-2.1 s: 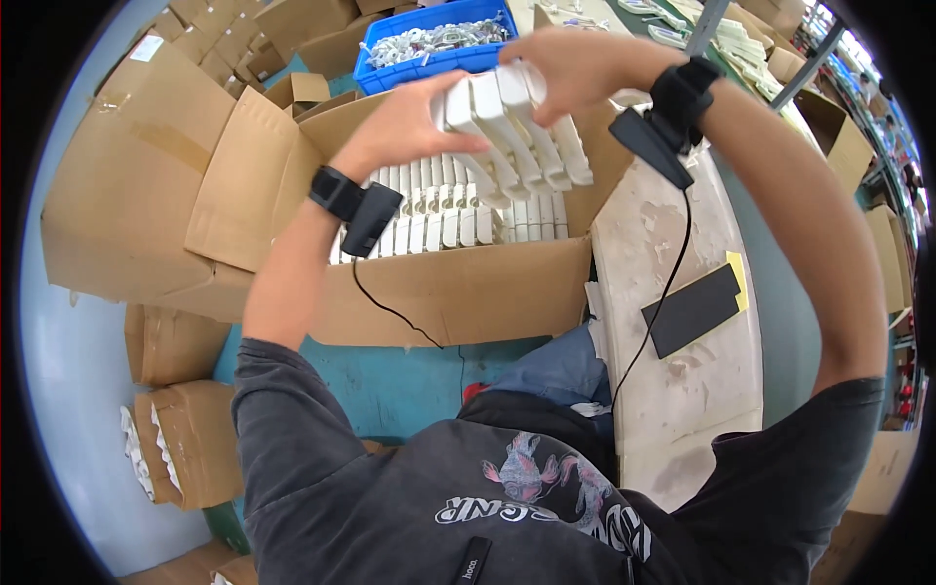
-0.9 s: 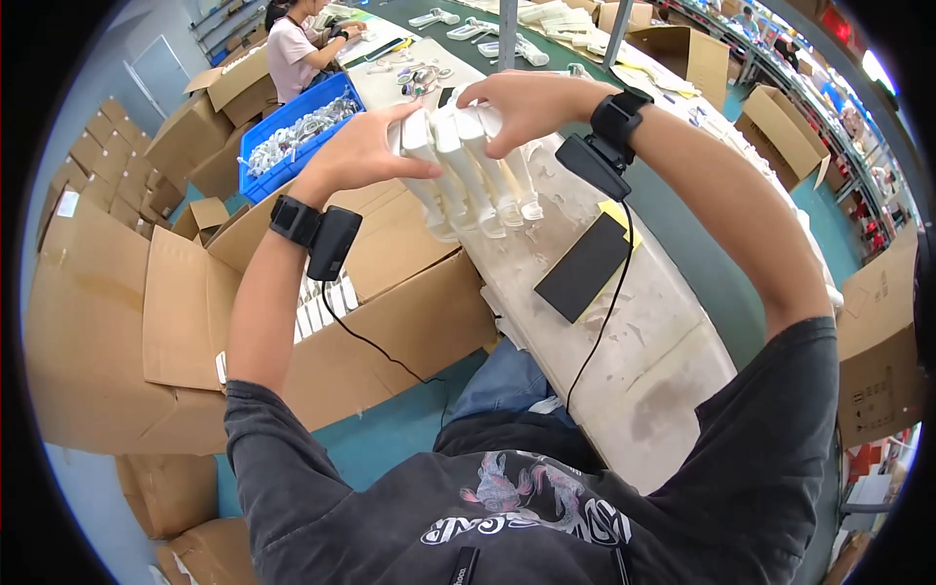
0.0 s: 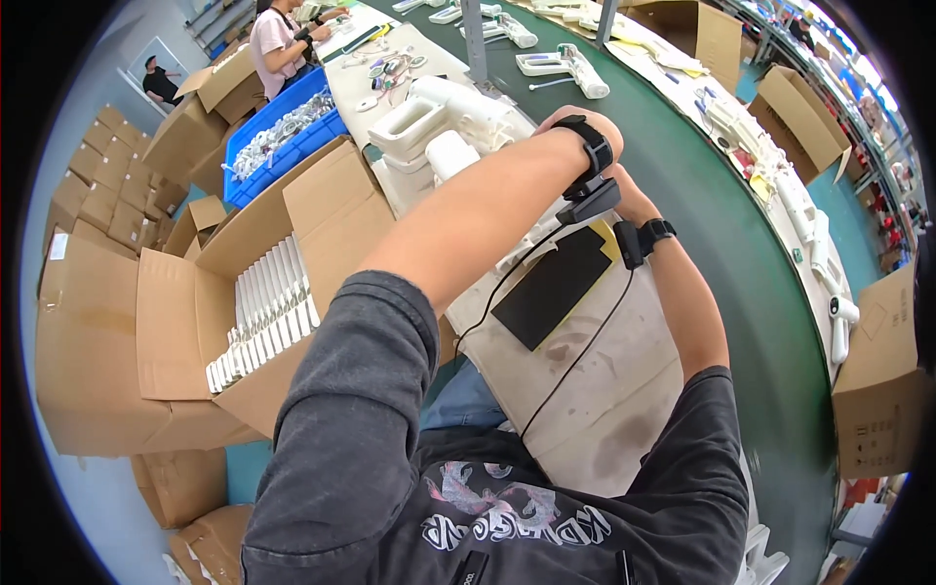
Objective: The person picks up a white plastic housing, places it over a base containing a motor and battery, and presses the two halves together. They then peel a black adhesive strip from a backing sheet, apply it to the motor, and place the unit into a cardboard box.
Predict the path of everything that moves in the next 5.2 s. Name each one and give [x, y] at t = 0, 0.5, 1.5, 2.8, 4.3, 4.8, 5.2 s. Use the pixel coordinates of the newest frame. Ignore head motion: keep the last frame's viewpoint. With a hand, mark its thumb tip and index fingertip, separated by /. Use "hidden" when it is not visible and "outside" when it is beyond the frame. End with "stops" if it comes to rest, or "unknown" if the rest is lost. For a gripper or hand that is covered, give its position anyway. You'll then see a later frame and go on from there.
stack of white plastic housings: [490, 183] [515, 186] [530, 188] [504, 175] [503, 170] stops
left hand: [579, 171]/[577, 156] [436, 132]/[433, 128] [491, 156]/[521, 163] [459, 151]/[473, 157] [459, 158]/[463, 160] [443, 165]/[458, 157] [441, 157]/[461, 150]
right hand: [580, 184]/[573, 170] [605, 130]/[582, 145] [586, 147]/[581, 159] [557, 118]/[545, 137] [554, 124]/[547, 138] [563, 124]/[546, 146] [567, 116]/[543, 136]

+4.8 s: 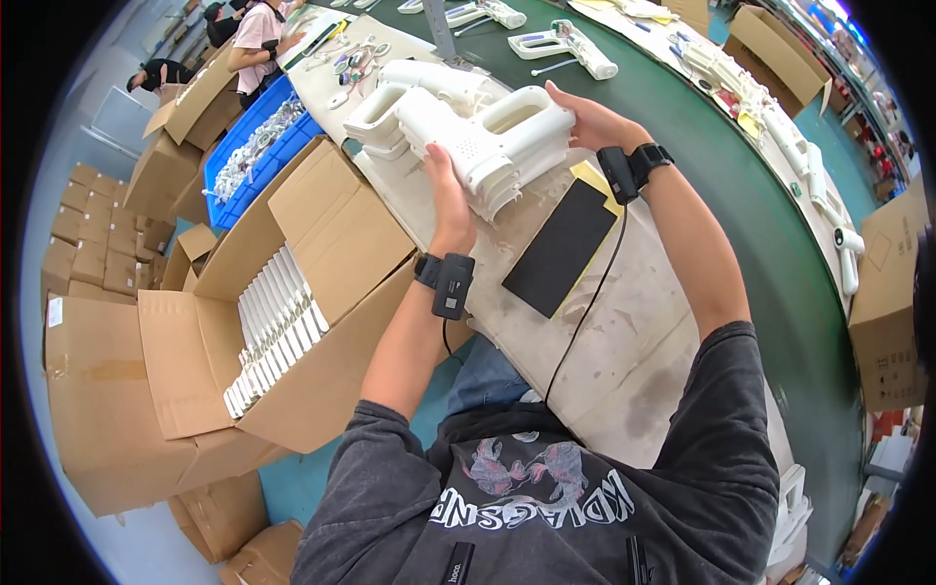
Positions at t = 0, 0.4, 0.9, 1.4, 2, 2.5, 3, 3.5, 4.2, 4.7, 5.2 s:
stack of white plastic housings: hidden hidden hidden hidden hidden hidden [334, 302] [359, 281] [367, 280] [348, 256] [132, 333]
cardboard box flap: [339, 228] [339, 228] [339, 228] [339, 228] [339, 228] [339, 228] [294, 221] [344, 231] stops
left hand: [428, 146]/[442, 136] [424, 138]/[444, 128] [439, 147]/[448, 146] [436, 136]/[453, 128] [301, 301]/[290, 297] [304, 318]/[295, 310] [345, 317]/[328, 285] [347, 309]/[331, 286] [355, 257]/[364, 264] [342, 242]/[355, 242] [149, 408]/[129, 357]
right hand: [543, 87]/[529, 111] [546, 77]/[524, 102] [559, 80]/[532, 109] [555, 71]/[532, 100] [650, 240]/[637, 232] [481, 329]/[464, 316] [311, 274]/[305, 270] [369, 247]/[382, 239] [350, 255]/[371, 266] [347, 248]/[352, 251] [192, 420]/[151, 282]

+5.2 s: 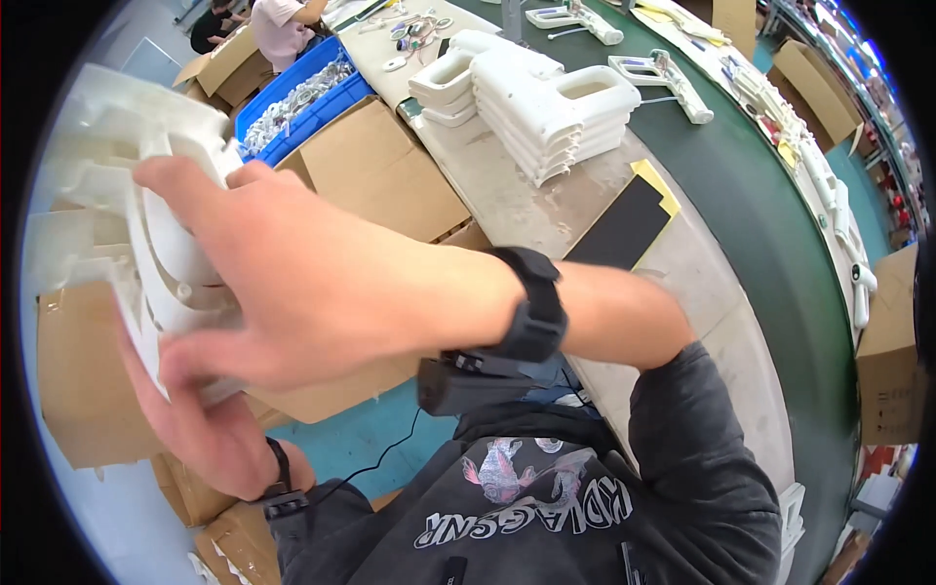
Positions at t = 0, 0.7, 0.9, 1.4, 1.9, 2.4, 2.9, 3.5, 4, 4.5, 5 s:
stack of white plastic housings: [154, 234] [635, 254] [695, 285] [710, 332] [709, 340] [698, 346] [707, 347] [714, 324] [718, 329] [740, 357] [740, 332]
white plastic housing: hidden hidden hidden [648, 306] [648, 320] [621, 312] [585, 302] [572, 308] [587, 309] [752, 313] [751, 318]
left hand: [154, 344]/[136, 281] [628, 379]/[575, 289] [669, 396]/[661, 303] [693, 417]/[716, 347] [688, 417]/[712, 388] [614, 363]/[588, 286] [567, 333]/[554, 274] [544, 340]/[533, 272] [555, 340]/[549, 271] [703, 317]/[734, 259] [723, 316]/[743, 276]
right hand: [210, 365]/[189, 184] [636, 327]/[661, 282] [679, 346]/[703, 310] [694, 389]/[707, 366] [744, 349]/[751, 294] [731, 370]/[728, 315] [737, 362]/[742, 312] [740, 334]/[744, 287] [746, 346]/[748, 288] [766, 352]/[784, 288] [792, 401]/[806, 370]

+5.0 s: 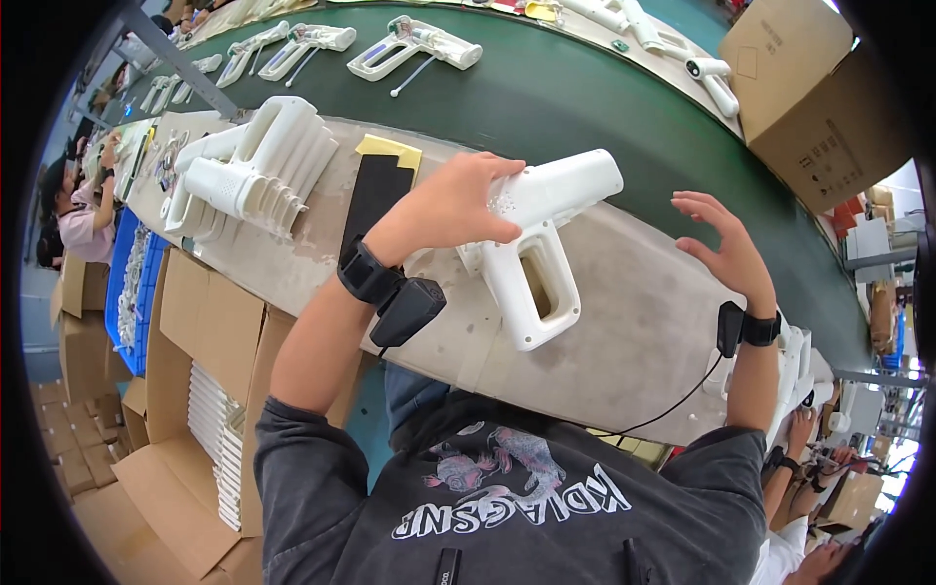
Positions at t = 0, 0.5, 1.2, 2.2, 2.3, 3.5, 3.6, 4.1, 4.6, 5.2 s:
stack of white plastic housings: [529, 246] [529, 246] [529, 246] [515, 258] [509, 257] [388, 245] [380, 243] [330, 231] [330, 221] [326, 213]
white plastic housing: [535, 212] [531, 211] [531, 211] [520, 221] [514, 220] [376, 235] [366, 231] [318, 215] [313, 207] [311, 203]
black adhesive sheet with yellow backing: [383, 209] [388, 201] [660, 267] [608, 371] stops
left hand: [510, 230]/[517, 169] [406, 224]/[352, 179] [588, 369]/[587, 226] [502, 202]/[522, 207] [498, 208]/[517, 210] [360, 215]/[386, 212] [349, 209]/[377, 209] [294, 290]/[311, 273] [278, 265]/[306, 225] [332, 330]/[340, 306]
right hand: [682, 245]/[676, 203] [666, 242]/[656, 207] [692, 309]/[687, 233] [564, 205]/[535, 220] [559, 201]/[533, 218] [368, 196]/[386, 224] [358, 189]/[373, 217] [314, 164]/[316, 194] [307, 160]/[304, 187] [460, 137]/[462, 154]

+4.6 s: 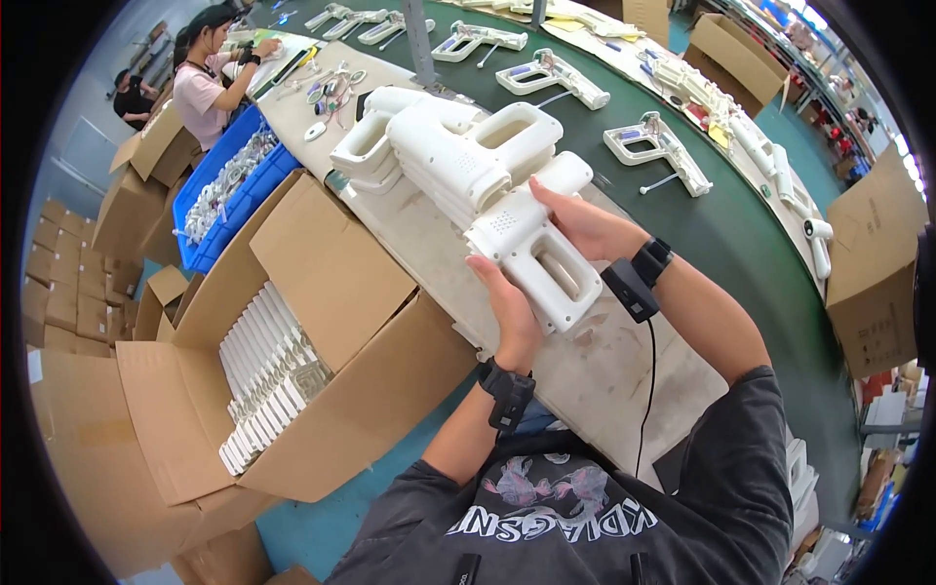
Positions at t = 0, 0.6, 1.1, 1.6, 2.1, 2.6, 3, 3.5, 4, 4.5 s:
black adhesive sheet with yellow backing: [670, 465] [670, 465] [709, 438] [698, 432] [723, 370] [715, 373] [716, 393] [654, 393] [611, 406] [657, 429]
white base with motor and battery: [660, 143] [660, 143] [660, 143] [660, 143] [660, 143] [681, 158] [727, 213] [697, 383] [686, 391] [698, 393]
left hand: [466, 259]/[491, 233] [496, 342]/[497, 321] [685, 321]/[677, 314] [704, 405]/[699, 369] [700, 365]/[713, 350] [692, 385]/[712, 381] [680, 392]/[710, 387] [627, 383]/[653, 356] [593, 410]/[606, 387] [638, 437]/[646, 415]
right hand: [532, 180]/[505, 199] [672, 236]/[653, 244] [716, 423]/[752, 397] [721, 392]/[729, 379] [734, 254]/[739, 244] [693, 209]/[708, 167] [741, 266]/[759, 220] [711, 407]/[730, 360] [690, 440]/[709, 409] [698, 435]/[709, 417]

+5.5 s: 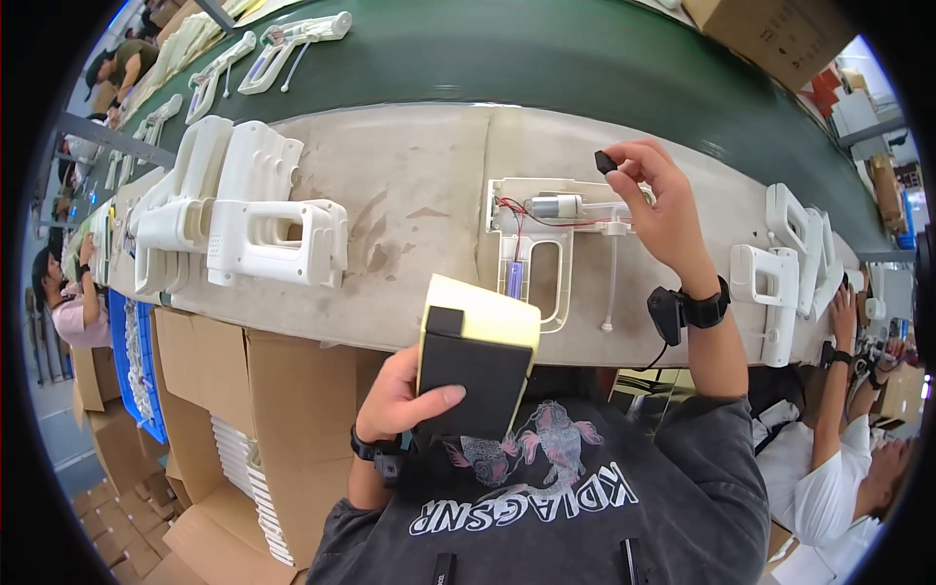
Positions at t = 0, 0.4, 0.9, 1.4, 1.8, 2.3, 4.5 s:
black adhesive sheet with yellow backing: [472, 366] [443, 263] [476, 202] [476, 202] [476, 202] [476, 202] [471, 322]
white base with motor and battery: [544, 227] [544, 227] [579, 223] [578, 221] [571, 221] [577, 215] [557, 217]
small black adhesive strip: [605, 162] [669, 151] [653, 157] [647, 156] [640, 159] [638, 161] [551, 204]
small black adhesive strip: [445, 320] [413, 192] hidden hidden hidden hidden [463, 270]
left hand: [453, 390]/[459, 345] [421, 238]/[391, 192] [552, 222]/[558, 194] [552, 222]/[556, 197] [546, 223]/[554, 197] [549, 220]/[556, 192] [476, 358]/[452, 288]
right hand: [614, 178]/[608, 158] [669, 164]/[671, 145] [657, 173]/[661, 154] [652, 173]/[656, 155] [645, 174]/[649, 158] [643, 176]/[646, 159] [498, 294]/[473, 264]

